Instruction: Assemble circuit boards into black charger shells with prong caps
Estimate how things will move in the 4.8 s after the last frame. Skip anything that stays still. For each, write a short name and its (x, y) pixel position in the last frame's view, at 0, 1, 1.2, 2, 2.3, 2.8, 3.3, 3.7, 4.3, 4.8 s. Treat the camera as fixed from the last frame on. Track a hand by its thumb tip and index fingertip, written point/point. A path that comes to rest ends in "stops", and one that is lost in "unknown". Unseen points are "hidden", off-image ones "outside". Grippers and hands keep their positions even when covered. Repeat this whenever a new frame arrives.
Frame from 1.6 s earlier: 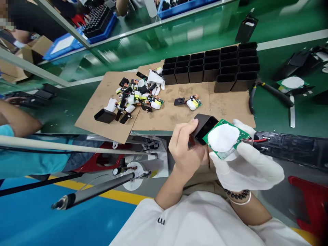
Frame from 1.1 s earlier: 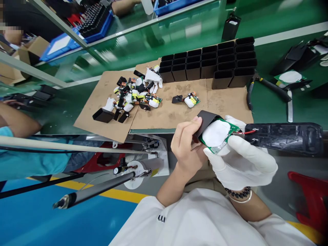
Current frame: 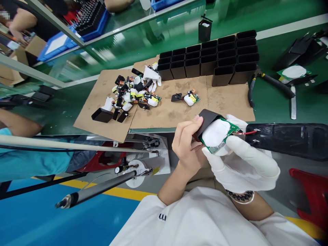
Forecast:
black charger shell: (206, 123) (208, 123) (208, 123) (221, 113) (221, 107) (225, 115) (229, 118) (226, 115) (221, 119) (222, 116)
circuit board with wired prong cap: hidden (222, 136) (220, 135) (222, 112) (227, 112) (236, 121) (239, 118) (235, 109) (229, 114) (227, 113)
left hand: (204, 130)/(204, 122) (211, 138)/(207, 122) (206, 131)/(206, 123) (219, 115)/(216, 112) (214, 113)/(223, 107) (221, 119)/(227, 117) (226, 126)/(233, 107) (228, 124)/(226, 106) (222, 128)/(224, 109) (222, 126)/(224, 107)

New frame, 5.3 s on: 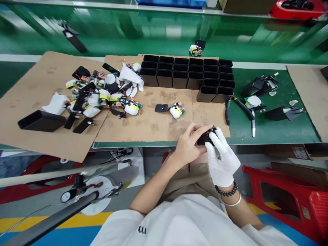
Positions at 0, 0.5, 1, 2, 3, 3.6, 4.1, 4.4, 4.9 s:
black charger shell: (206, 137) (202, 137) (216, 118) (227, 111) hidden (193, 25) stops
circuit board with wired prong cap: (212, 132) (211, 131) (230, 115) hidden hidden hidden hidden hidden hidden
black charger shell: (223, 94) (223, 94) (223, 94) (223, 94) (223, 94) (223, 94) (189, 143) (173, 156) (173, 153)
circuit board with wired prong cap: (196, 50) (196, 50) (196, 50) (172, 6) (189, 121) (189, 121) (189, 121) (189, 121) (201, 125)
left hand: (206, 142)/(210, 126) (208, 141)/(209, 126) (164, 118)/(168, 110) (182, 24)/outside (181, 127)/(184, 119) (180, 127)/(184, 122) (196, 157)/(193, 125) (182, 170)/(181, 141) (180, 168)/(176, 139)
right hand: (207, 144)/(211, 131) (204, 146)/(208, 133) (215, 129)/(216, 117) (219, 121)/(222, 114) unknown

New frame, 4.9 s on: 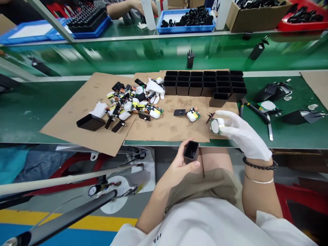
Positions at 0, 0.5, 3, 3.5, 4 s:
black charger shell: (191, 152) (194, 152) (208, 147) (205, 145) (206, 144)
circuit board with wired prong cap: (216, 126) (235, 137) (218, 154) hidden hidden
left hand: (200, 162)/(193, 139) (205, 163)/(197, 139) (211, 156)/(208, 143) (209, 152)/(205, 142) (210, 154)/(207, 142)
right hand: (216, 127)/(213, 117) (244, 135)/(233, 128) (202, 170)/(232, 161) unknown

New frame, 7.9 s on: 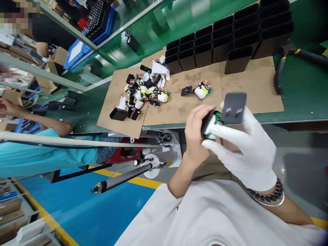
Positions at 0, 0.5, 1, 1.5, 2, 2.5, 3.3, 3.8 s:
black charger shell: (208, 124) (219, 134) (223, 132) (246, 94) (240, 95) (237, 95) (244, 102) (242, 100)
circuit board with wired prong cap: (215, 126) (220, 125) (225, 126) (254, 84) hidden hidden hidden hidden
left hand: (221, 123)/(216, 108) (228, 142)/(230, 122) (222, 140)/(230, 117) (259, 99)/(246, 82) (219, 114)/(207, 98) (182, 114)/(174, 107) (243, 100)/(241, 94) (231, 107)/(230, 95)
right hand: (202, 139)/(206, 127) (259, 122)/(247, 105) (244, 127)/(242, 116) (257, 89)/(254, 86) (243, 104)/(241, 93) (240, 106)/(238, 96) (243, 107)/(241, 95) (242, 106)/(238, 100)

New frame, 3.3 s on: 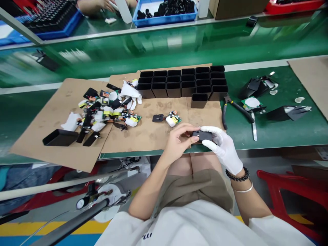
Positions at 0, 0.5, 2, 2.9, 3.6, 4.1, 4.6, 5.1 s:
black charger shell: (203, 136) (201, 135) (191, 143) (197, 133) (179, 27) (164, 48) stops
black charger shell: (199, 100) (199, 100) (199, 100) (199, 100) (199, 100) (199, 100) (193, 108) (155, 157)
left hand: (202, 137)/(201, 130) (194, 141)/(193, 129) (187, 141)/(192, 136) (147, 139)/(149, 135) (144, 139)/(150, 138) (145, 141)/(151, 138) (153, 142)/(151, 134) (165, 168)/(162, 152)
right hand: (202, 141)/(201, 129) (202, 139)/(199, 135) (191, 146)/(186, 140) (212, 126)/(201, 125) (212, 37)/(214, 32) (203, 38)/(205, 41) (197, 114)/(197, 113) (168, 124)/(162, 107)

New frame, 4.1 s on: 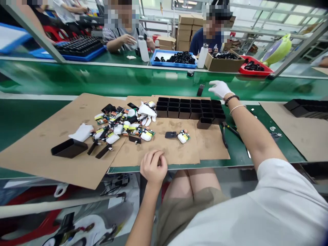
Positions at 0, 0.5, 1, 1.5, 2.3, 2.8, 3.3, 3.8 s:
black charger shell: (204, 123) (200, 128) (171, 171) (177, 169) (186, 168) (196, 181) stops
circuit board with wired prong cap: (183, 136) (183, 136) (183, 136) (184, 137) (215, 159) (216, 186) (217, 187) (214, 185)
left hand: (159, 155)/(164, 153) (168, 156)/(167, 148) (184, 180)/(177, 166) (186, 183)/(175, 156) (200, 182)/(186, 155) (213, 197)/(205, 163) (218, 198)/(210, 165) (212, 197)/(207, 165)
right hand: (207, 83)/(207, 84) (205, 133)/(204, 133) (182, 141)/(177, 126) (182, 143)/(181, 138) (227, 158)/(214, 150) (220, 205)/(231, 190) (220, 205)/(234, 197) (215, 201)/(226, 192)

